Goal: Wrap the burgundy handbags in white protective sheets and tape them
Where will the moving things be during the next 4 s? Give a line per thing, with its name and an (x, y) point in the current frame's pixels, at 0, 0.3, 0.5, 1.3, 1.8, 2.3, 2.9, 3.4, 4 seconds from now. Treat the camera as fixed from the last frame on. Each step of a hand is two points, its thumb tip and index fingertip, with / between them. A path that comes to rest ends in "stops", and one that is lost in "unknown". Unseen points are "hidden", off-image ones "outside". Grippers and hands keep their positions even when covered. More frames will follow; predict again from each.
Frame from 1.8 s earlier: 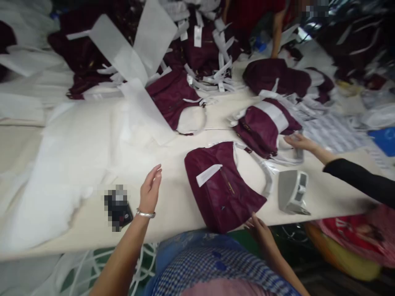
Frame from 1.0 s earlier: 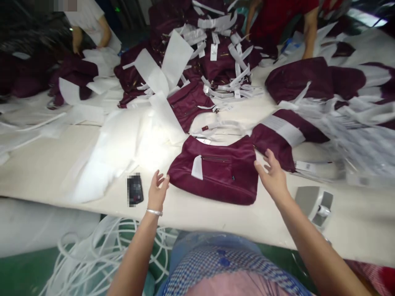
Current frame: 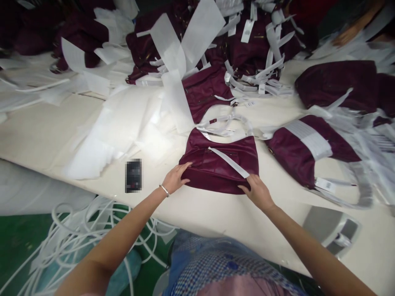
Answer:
left hand: (190, 178)/(192, 162) (184, 173)/(193, 170) (184, 176)/(194, 168) (213, 193)/(221, 183) (209, 164)/(213, 155) (213, 161)/(214, 150) (222, 174)/(224, 161) (224, 173)/(222, 160) (198, 155)/(203, 153)
right hand: (240, 183)/(241, 174) (249, 186)/(238, 178) (251, 189)/(239, 180) (232, 181)/(226, 169) (216, 168)/(217, 155) (224, 164)/(223, 152) (233, 167)/(228, 157) (253, 180)/(260, 168) (221, 181)/(219, 180)

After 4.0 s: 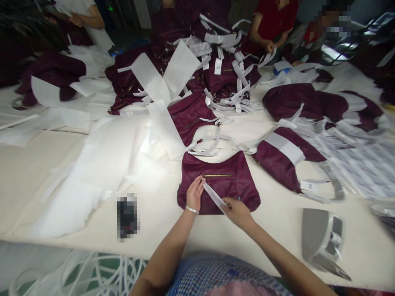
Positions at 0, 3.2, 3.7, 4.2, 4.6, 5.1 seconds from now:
burgundy handbag: (218, 184) hidden (209, 184) (211, 184) (216, 185) (218, 184)
white protective foam sheet: hidden (50, 192) (131, 155) (221, 195) (229, 189) (227, 186)
right hand: (222, 204)/(220, 203) (30, 173)/(35, 173) (122, 148)/(129, 149) (237, 204)/(229, 202) (246, 192)/(241, 185) (231, 176)/(232, 173)

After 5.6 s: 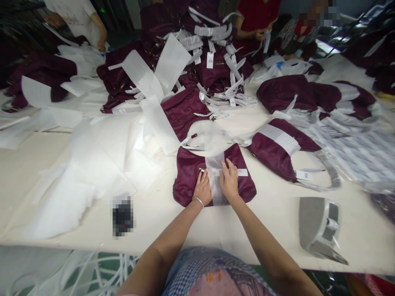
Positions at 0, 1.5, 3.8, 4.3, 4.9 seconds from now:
burgundy handbag: (213, 177) (214, 178) (217, 155) (223, 180) (223, 183)
white protective foam sheet: (216, 175) (219, 177) (241, 181) (211, 196) (223, 221)
left hand: (212, 187)/(212, 174) (211, 168)/(213, 156) unknown
right hand: (223, 172)/(221, 162) (221, 175)/(221, 166) (248, 177)/(244, 152) (211, 188)/(210, 174) (211, 196)/(209, 181)

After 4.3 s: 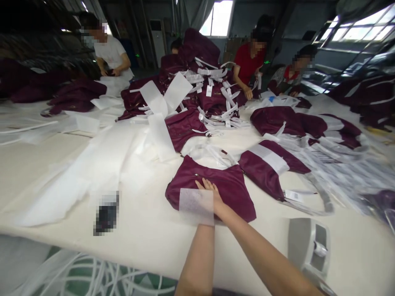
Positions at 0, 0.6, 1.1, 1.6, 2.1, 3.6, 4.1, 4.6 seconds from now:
white protective foam sheet: (197, 206) (203, 231) (205, 223) (208, 162) (210, 163) (206, 162) (208, 165) (209, 173)
right hand: (196, 195)/(197, 181) (194, 202)/(195, 188) (219, 219)/(212, 207) (222, 160)/(220, 157) (226, 159)/(225, 158) (212, 168)/(213, 165) (214, 172)/(213, 171) (219, 178)/(211, 172)

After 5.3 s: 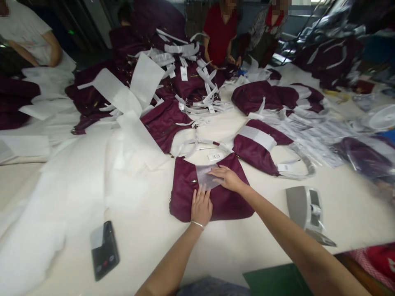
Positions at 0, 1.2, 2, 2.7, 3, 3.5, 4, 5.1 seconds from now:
white protective foam sheet: (208, 176) (208, 179) (210, 184) (210, 186) (211, 187) (211, 187) (212, 194) (212, 193)
right hand: (215, 179)/(208, 173) (216, 192)/(208, 183) (228, 209)/(220, 199) (224, 248)/(215, 235) (233, 244)/(221, 238) (234, 245)/(222, 240) (222, 207)/(220, 204) (220, 198)/(221, 196)

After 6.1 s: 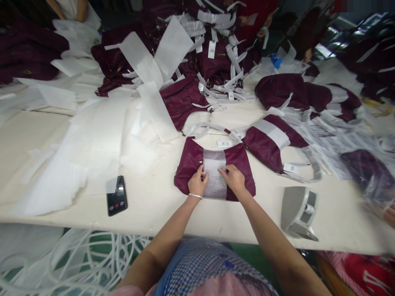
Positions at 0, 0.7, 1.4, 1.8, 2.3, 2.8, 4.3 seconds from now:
piece of clear tape: hidden hidden hidden hidden (312, 223) (318, 252) (209, 164)
left hand: (206, 175)/(203, 165) (211, 173)/(214, 164) (221, 178)/(221, 167) stops
right hand: (220, 169)/(224, 172) (218, 166)/(226, 167) (287, 188)/(281, 185) (317, 221)/(314, 221) (323, 220)/(317, 220) (326, 254)/(318, 250) (210, 166)/(211, 165)

